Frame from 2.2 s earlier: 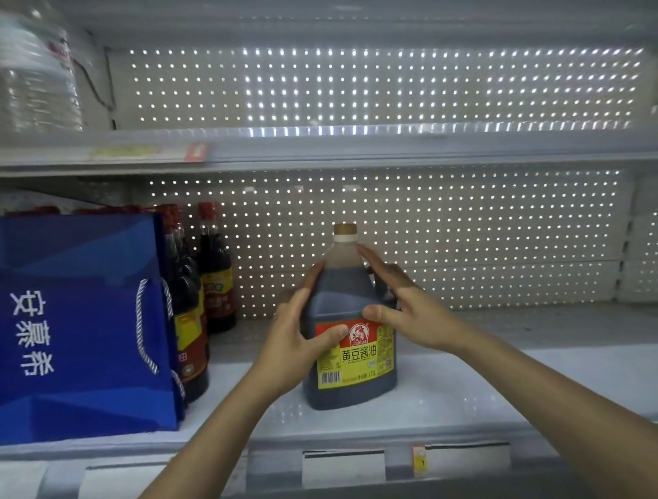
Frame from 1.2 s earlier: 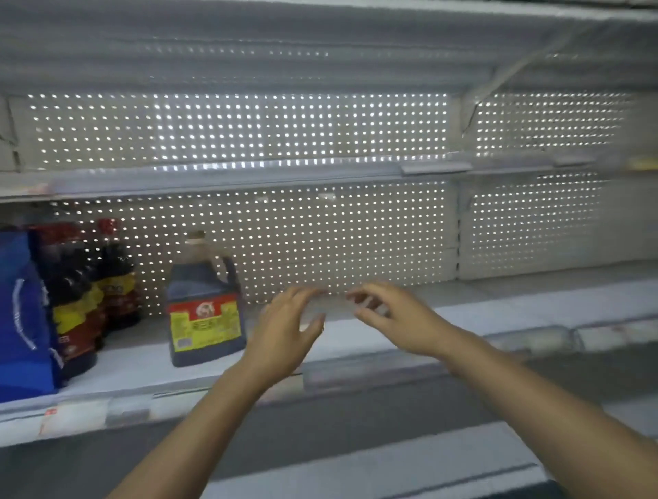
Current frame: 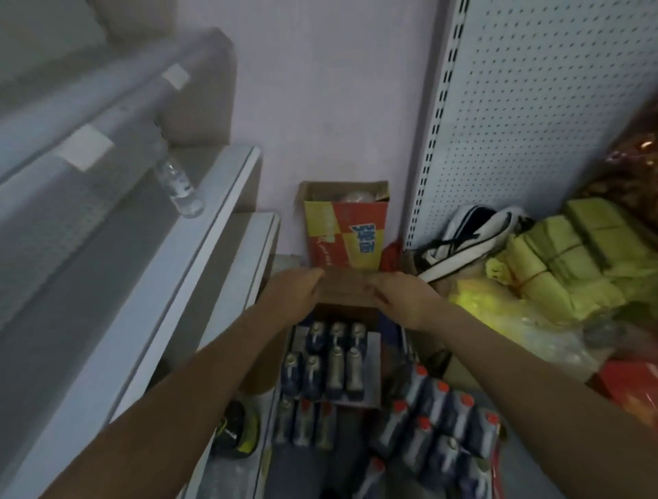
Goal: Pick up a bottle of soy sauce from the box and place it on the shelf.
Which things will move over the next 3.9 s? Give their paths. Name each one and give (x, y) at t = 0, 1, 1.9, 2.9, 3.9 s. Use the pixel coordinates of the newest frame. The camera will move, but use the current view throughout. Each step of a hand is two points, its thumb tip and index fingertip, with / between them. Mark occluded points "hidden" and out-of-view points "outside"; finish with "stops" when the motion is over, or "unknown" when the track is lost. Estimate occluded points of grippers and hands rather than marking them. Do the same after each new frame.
soy sauce jug with gold cap: (317, 335) (317, 335) (311, 333) (312, 275) hidden
left hand: (315, 285)/(318, 280) (308, 326)/(315, 317) (305, 330)/(317, 314) (314, 286)/(304, 258) unknown
right hand: (372, 293)/(372, 294) (327, 346)/(328, 341) (307, 338)/(317, 320) (323, 264)/(313, 259) unknown

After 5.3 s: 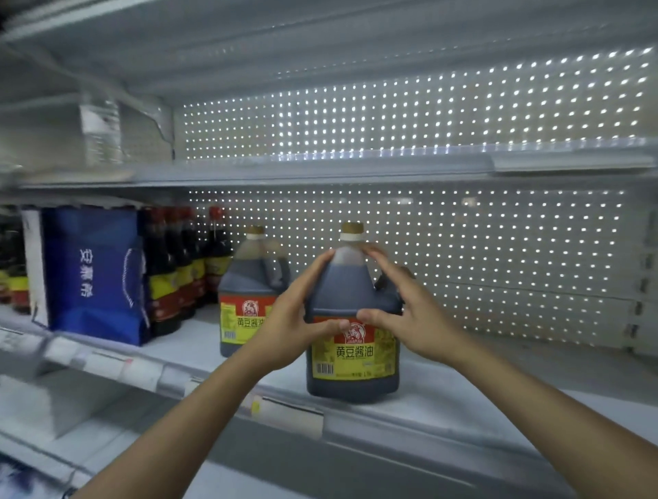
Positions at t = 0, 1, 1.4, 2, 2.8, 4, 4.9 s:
soy sauce jug with gold cap: (353, 319) (322, 318) stops
left hand: (350, 323)/(335, 252) (313, 315)/(303, 259) (309, 312)/(304, 259) (304, 294)/(314, 263) unknown
right hand: (357, 311)/(365, 245) (319, 304)/(333, 256) (313, 305)/(335, 250) (346, 311)/(353, 271) unknown

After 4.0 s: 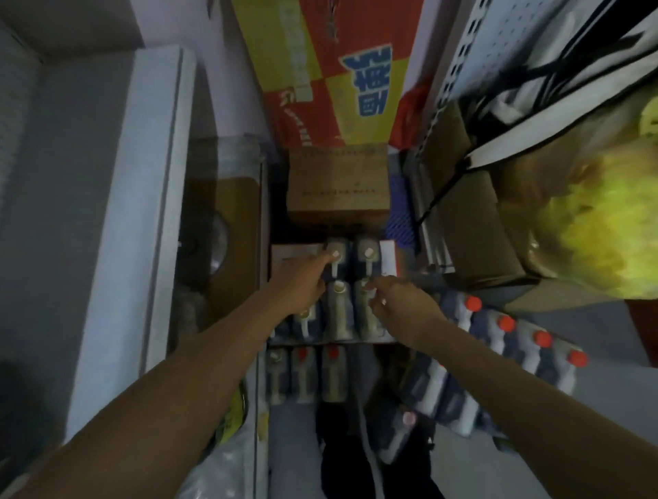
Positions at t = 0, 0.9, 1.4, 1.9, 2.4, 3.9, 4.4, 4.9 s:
soy sauce jug with gold cap: (337, 257) (325, 263) (313, 267) (284, 218) hidden hidden hidden hidden
left hand: (325, 282)/(335, 260) (315, 270)/(324, 243) (308, 281)/(310, 257) (283, 226)/(274, 189) unknown
right hand: (374, 299)/(370, 292) (332, 270)/(336, 251) (318, 283)/(318, 252) (285, 242)/(285, 186) unknown

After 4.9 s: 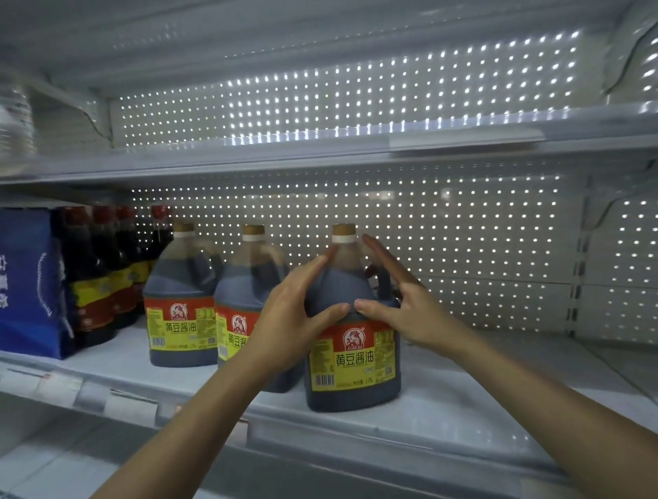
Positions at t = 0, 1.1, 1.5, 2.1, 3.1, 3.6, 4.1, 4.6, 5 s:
soy sauce jug with gold cap: (352, 324) (338, 329) (335, 315) stops
left hand: (348, 304)/(331, 247) (315, 317)/(319, 265) (461, 372)/(480, 330) unknown
right hand: (355, 301)/(365, 237) (346, 317)/(366, 249) (524, 412)/(512, 371) unknown

